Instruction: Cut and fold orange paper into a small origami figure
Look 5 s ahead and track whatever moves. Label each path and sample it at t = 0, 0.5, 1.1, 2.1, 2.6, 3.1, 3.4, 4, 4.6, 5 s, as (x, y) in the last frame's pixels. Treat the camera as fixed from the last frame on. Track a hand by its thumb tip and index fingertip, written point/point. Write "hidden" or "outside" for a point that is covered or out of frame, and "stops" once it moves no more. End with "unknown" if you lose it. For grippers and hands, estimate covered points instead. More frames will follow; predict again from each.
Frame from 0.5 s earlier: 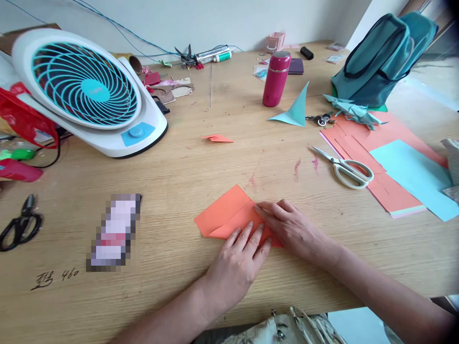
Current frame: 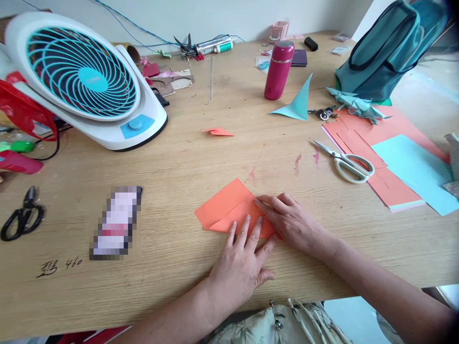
partly folded orange paper sheet: (235, 210) (236, 211) (236, 210) (236, 210) (236, 209) (236, 212) (237, 211) (237, 212) (240, 213) (247, 196)
left hand: (275, 274)/(276, 234) (256, 291)/(263, 254) (284, 276)/(285, 238) (300, 282)/(269, 226) (287, 285)/(256, 226) (269, 278)/(237, 226) (258, 274)/(224, 228) (275, 286)/(261, 233) (246, 278)/(230, 229) (237, 244)/(237, 205)
right hand: (267, 220)/(255, 202) (268, 218)/(254, 203) (265, 221)/(254, 204) (267, 218)/(252, 203) (268, 218)/(253, 203) (269, 217)/(254, 202) (269, 217)/(253, 202) (268, 217)/(254, 202) (271, 218)/(256, 206) (260, 234)/(247, 221)

